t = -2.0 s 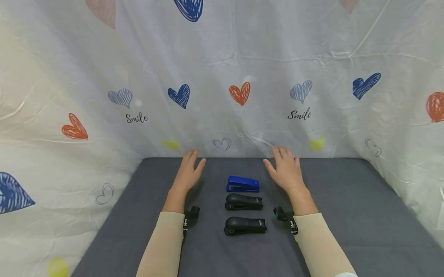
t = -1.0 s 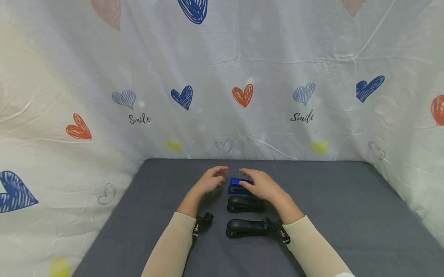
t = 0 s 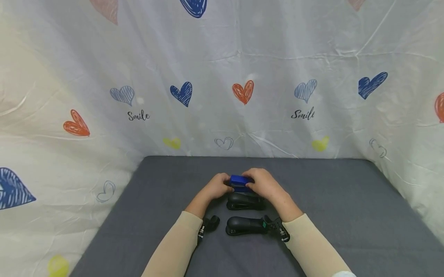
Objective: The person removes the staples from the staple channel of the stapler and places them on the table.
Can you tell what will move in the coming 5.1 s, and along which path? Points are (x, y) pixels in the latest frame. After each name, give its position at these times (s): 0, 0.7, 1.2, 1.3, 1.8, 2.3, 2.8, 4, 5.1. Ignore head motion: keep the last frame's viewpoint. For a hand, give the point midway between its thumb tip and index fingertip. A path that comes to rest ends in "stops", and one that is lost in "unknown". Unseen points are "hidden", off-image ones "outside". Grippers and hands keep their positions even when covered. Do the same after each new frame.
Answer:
blue stapler: (241, 183) (249, 186) (250, 188) (250, 187) (253, 187) (255, 186) (256, 184) (255, 184) (246, 185)
right hand: (243, 181) (254, 175) (259, 174) (260, 173) (270, 175) (276, 176) (280, 177) (271, 173) (248, 182)

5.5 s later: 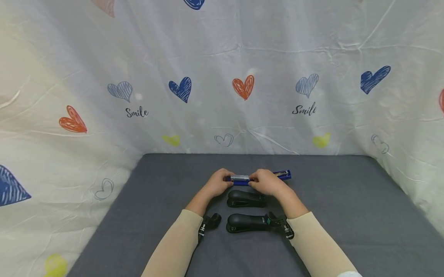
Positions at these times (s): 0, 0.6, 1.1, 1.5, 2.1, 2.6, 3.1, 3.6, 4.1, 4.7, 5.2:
blue stapler: (246, 182) (246, 182) (245, 183) (245, 183) (252, 181) (255, 181) stops
silver strip of staples: (246, 177) (244, 176) (244, 176) (243, 176) (246, 171) (256, 163) (274, 155) (290, 155) (300, 163) (301, 174) (298, 180)
right hand: (247, 182) (247, 178) (245, 175) (244, 175) (248, 170) (259, 162) (277, 155) (293, 154) (302, 163) (304, 174) (300, 180)

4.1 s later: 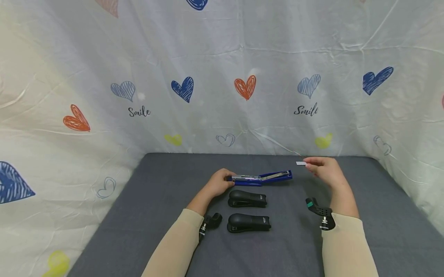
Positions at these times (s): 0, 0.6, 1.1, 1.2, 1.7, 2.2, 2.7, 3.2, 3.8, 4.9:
blue stapler: (258, 180) (258, 180) (258, 180) (258, 180) (259, 180) (259, 180) (259, 180) (259, 181) (259, 181) (239, 182)
silver strip of staples: (301, 163) (302, 175) (299, 181) stops
right hand: (303, 163) (305, 174) (302, 180) (301, 181) (302, 183) (301, 172) (294, 161) (282, 154) (264, 154) (239, 180)

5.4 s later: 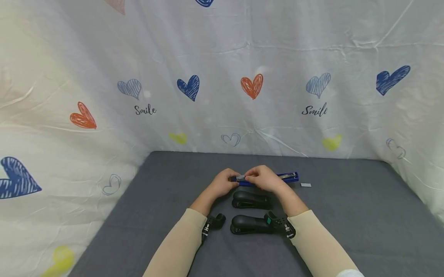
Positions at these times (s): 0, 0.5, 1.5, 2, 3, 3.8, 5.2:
blue stapler: (245, 183) (245, 183) (257, 182) (261, 182) stops
silver strip of staples: (241, 177) (240, 177) (246, 168) (260, 159) (295, 156) (317, 165) (317, 185)
right hand: (244, 178) (243, 175) (249, 168) (264, 159) (299, 156) (320, 165) (322, 186)

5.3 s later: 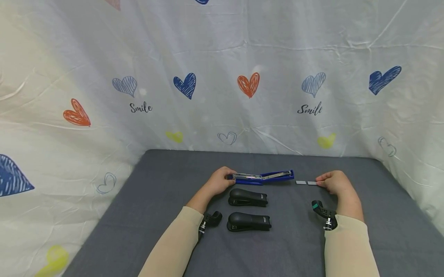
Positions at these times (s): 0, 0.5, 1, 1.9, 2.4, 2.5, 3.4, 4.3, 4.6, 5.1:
blue stapler: (259, 179) (260, 179) (260, 179) (259, 180) (248, 180) (246, 181) (264, 177) stops
black stapler: (248, 198) (248, 198) (248, 198) (248, 198) (248, 198) (248, 198) (239, 198) (240, 200) (250, 199) (260, 202)
left hand: (235, 178) (235, 178) (235, 178) (235, 178) (235, 178) (235, 178) (228, 184) (235, 203) stops
right hand: (316, 183) (317, 172) (310, 158) (276, 162) (243, 181) (238, 186) (239, 198) (240, 194) (251, 184) (274, 186)

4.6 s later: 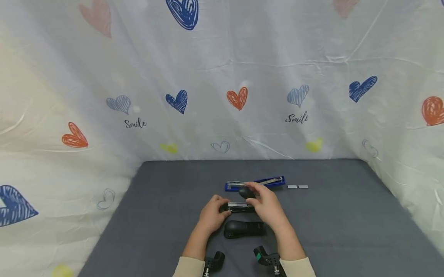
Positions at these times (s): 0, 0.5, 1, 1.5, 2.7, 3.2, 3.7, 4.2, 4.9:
black stapler: (245, 204) (254, 207) (255, 206) (255, 206) (244, 209) (242, 209) (246, 209) (254, 207) (256, 206)
silver strip of staples: (243, 205) (243, 205) (243, 205) (243, 205) (241, 204) (240, 204) (241, 201) (248, 192) (283, 184)
right hand: (244, 191) (265, 192) (280, 199) (269, 189) (244, 205) (241, 202) (242, 199) (253, 191) (287, 183)

